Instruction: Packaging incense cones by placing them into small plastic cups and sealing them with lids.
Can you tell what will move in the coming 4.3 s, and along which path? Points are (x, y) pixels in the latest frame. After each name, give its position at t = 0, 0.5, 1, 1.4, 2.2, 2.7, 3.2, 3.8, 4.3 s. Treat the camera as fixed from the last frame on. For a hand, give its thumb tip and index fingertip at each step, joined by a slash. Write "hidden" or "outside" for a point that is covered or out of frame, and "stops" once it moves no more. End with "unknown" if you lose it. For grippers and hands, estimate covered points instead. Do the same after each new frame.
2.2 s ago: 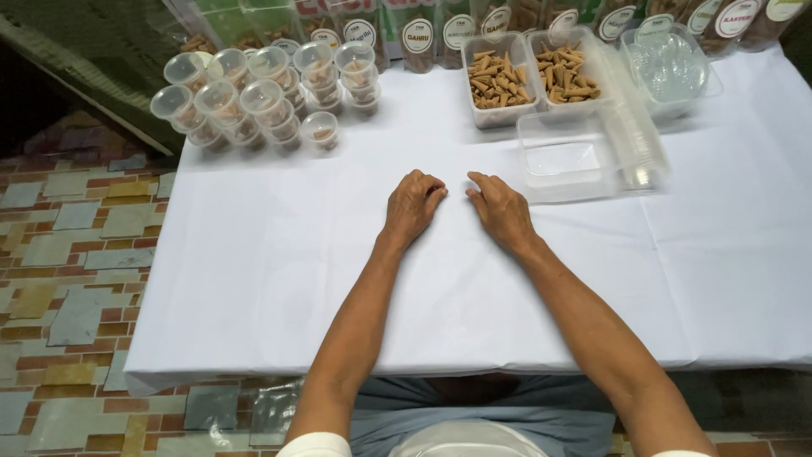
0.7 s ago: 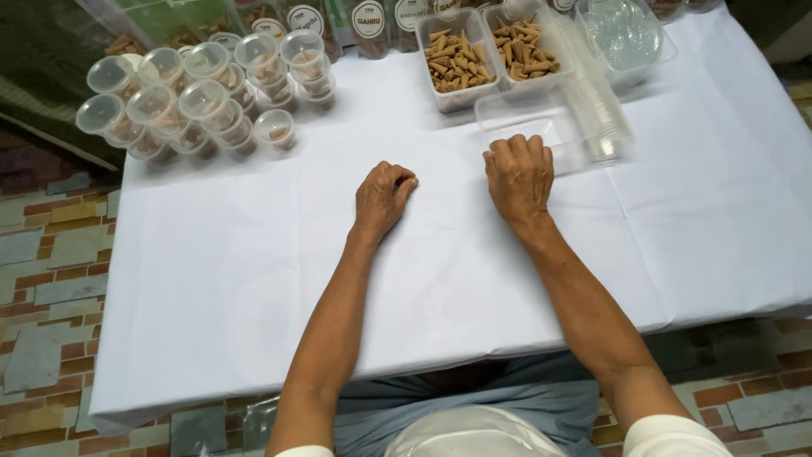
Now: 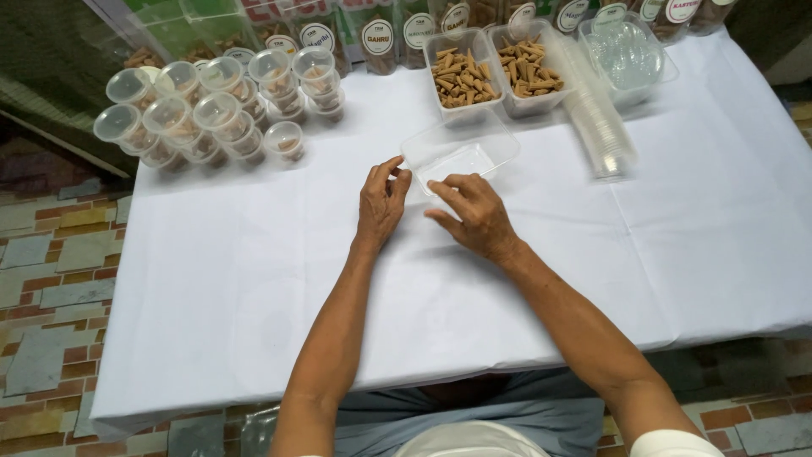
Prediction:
empty clear rectangular tub: (459, 155) (458, 160) (459, 159) (455, 160) (460, 158) (479, 153) (488, 150) (519, 169) (510, 154)
left hand: (407, 170)/(403, 159) (408, 170)/(401, 155) (409, 168)/(404, 156) (410, 170)/(403, 155) (410, 169)/(403, 154) (427, 182)/(421, 160) (436, 198)/(441, 169) (438, 205)/(445, 174) (421, 191)/(420, 176)
right hand: (428, 207)/(428, 186) (468, 186)/(464, 176) (468, 185)/(463, 177) (468, 185)/(464, 175) (473, 182)/(467, 174) (474, 184)/(480, 171) (458, 187)/(464, 171) (477, 184)/(468, 181) (490, 184)/(476, 183)

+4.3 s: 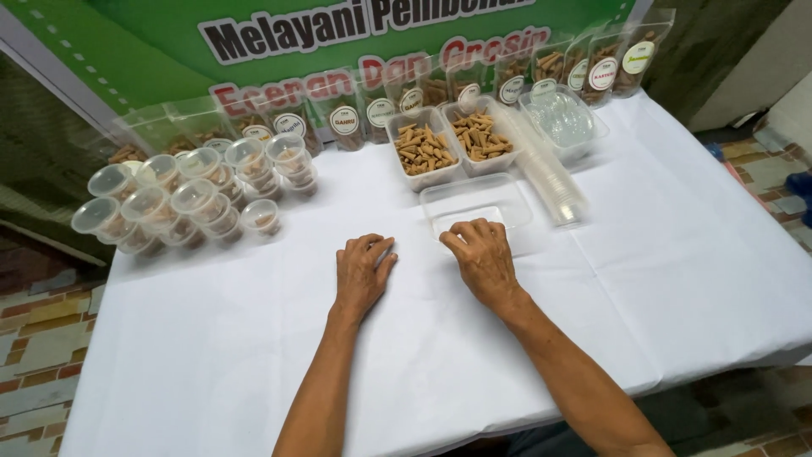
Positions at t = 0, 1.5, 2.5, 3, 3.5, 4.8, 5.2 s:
empty clear rectangular tub: (475, 213) (651, 198) (660, 191) stops
clear tub of plastic lids: (562, 122) (562, 122) (562, 117) (560, 117) (549, 97) (464, 210) (462, 214)
left hand: (395, 255)/(393, 241) (387, 252)/(384, 238) (451, 287)/(452, 263) (452, 287)/(450, 262) (449, 286)/(448, 262) (429, 268)/(416, 233) (424, 261)/(424, 250)
right hand: (459, 243)/(445, 243) (587, 178)/(593, 163) (563, 157)/(563, 143) (560, 155)/(562, 150) (561, 150)/(560, 146) (513, 205)/(509, 195) (522, 194)/(526, 197)

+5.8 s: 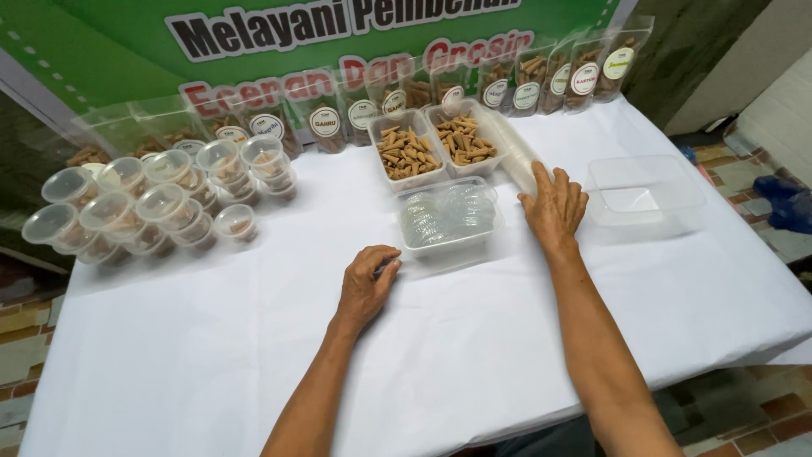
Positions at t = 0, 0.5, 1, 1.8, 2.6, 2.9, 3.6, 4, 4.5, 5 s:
clear tub of plastic lids: (448, 220) (448, 220) (448, 220) (448, 220) (472, 210) (511, 212) (506, 210) (513, 209) (501, 210) (499, 214)
stack of nested clear cups: (523, 168) (521, 169) (526, 181) (340, 264) (371, 251) (368, 247) (400, 210) (407, 207) stops
left hand: (399, 261)/(399, 253) (403, 262)/(402, 252) (403, 260)/(402, 252) (252, 241)/(272, 238) (315, 236)/(314, 237) (317, 236)/(317, 238) (365, 241)/(355, 210) (371, 245)/(359, 212) (376, 249)/(367, 214) (380, 245)/(359, 206)
right hand: (524, 198)/(535, 167) (522, 208)/(539, 182) (525, 222)/(529, 192) (349, 283)/(318, 260) (419, 226)/(412, 222) (437, 214)/(434, 205) (400, 246)/(407, 218) (449, 221)/(456, 204) (450, 235)/(446, 212) (391, 233)/(375, 207)

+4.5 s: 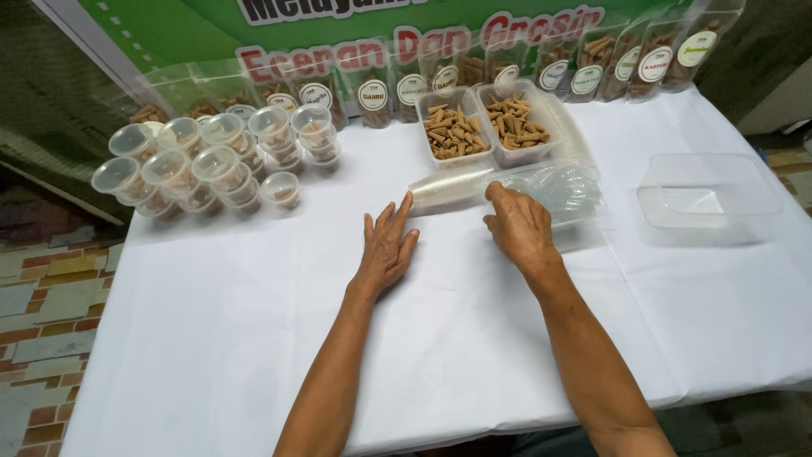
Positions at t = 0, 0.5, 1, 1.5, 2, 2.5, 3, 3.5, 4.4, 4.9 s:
small clear plastic cup: hidden hidden hidden hidden hidden (401, 196) (412, 195) (404, 195) (414, 241) (411, 241)
left hand: (416, 230)/(410, 194) (419, 227)/(402, 185) (423, 210)/(409, 176) (421, 210)/(411, 179) (415, 208)/(405, 177) (400, 211)/(389, 181) (414, 211)/(405, 179) (408, 209)/(398, 179) (419, 261)/(405, 230) (426, 262)/(402, 217)
right hand: (493, 222)/(491, 198) (432, 215)/(419, 187) (433, 222)/(433, 183) (441, 219)/(437, 180) (440, 217)/(430, 182) (430, 218)/(435, 180) (428, 219)/(430, 179) (430, 217)/(433, 178) (424, 251)/(425, 225) (428, 253)/(425, 224)

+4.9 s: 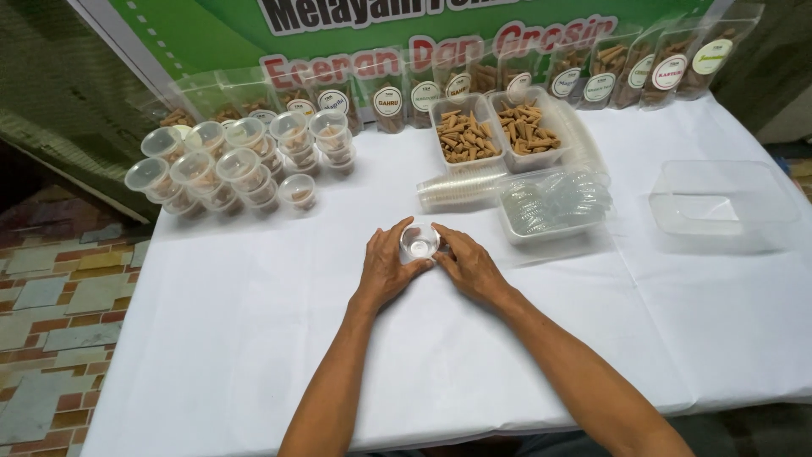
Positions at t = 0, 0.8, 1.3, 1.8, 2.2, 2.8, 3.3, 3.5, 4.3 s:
brown incense cone: hidden hidden hidden hidden (460, 146) (427, 242) stops
left hand: (434, 264)/(412, 219) (430, 260)/(416, 225) (435, 256)/(421, 253) (435, 258)/(417, 251) (431, 258)/(409, 214) (435, 263)/(420, 225) (434, 260)/(413, 216) stops
right hand: (436, 254)/(434, 226) (473, 149)/(473, 134) (467, 148)/(465, 141) (465, 137)/(465, 133) (454, 152)/(450, 139) (443, 231)/(439, 214) (433, 250)/(437, 221) (432, 250)/(437, 222) (450, 151)/(448, 145)

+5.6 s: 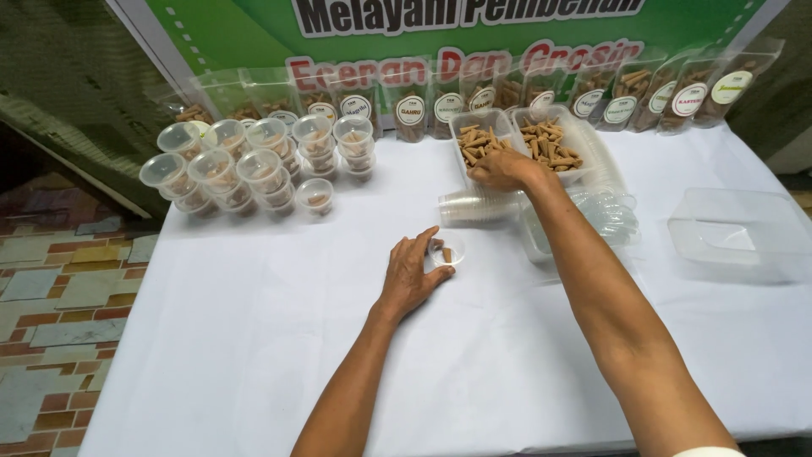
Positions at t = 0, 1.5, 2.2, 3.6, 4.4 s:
brown incense cone: (472, 173) (441, 254) stops
brown incense cone: hidden hidden hidden (472, 157) (449, 247)
right hand: (477, 176)/(478, 181) (460, 259)/(456, 230) (471, 234)/(476, 210) (476, 158)/(476, 151) (460, 264)/(461, 225)

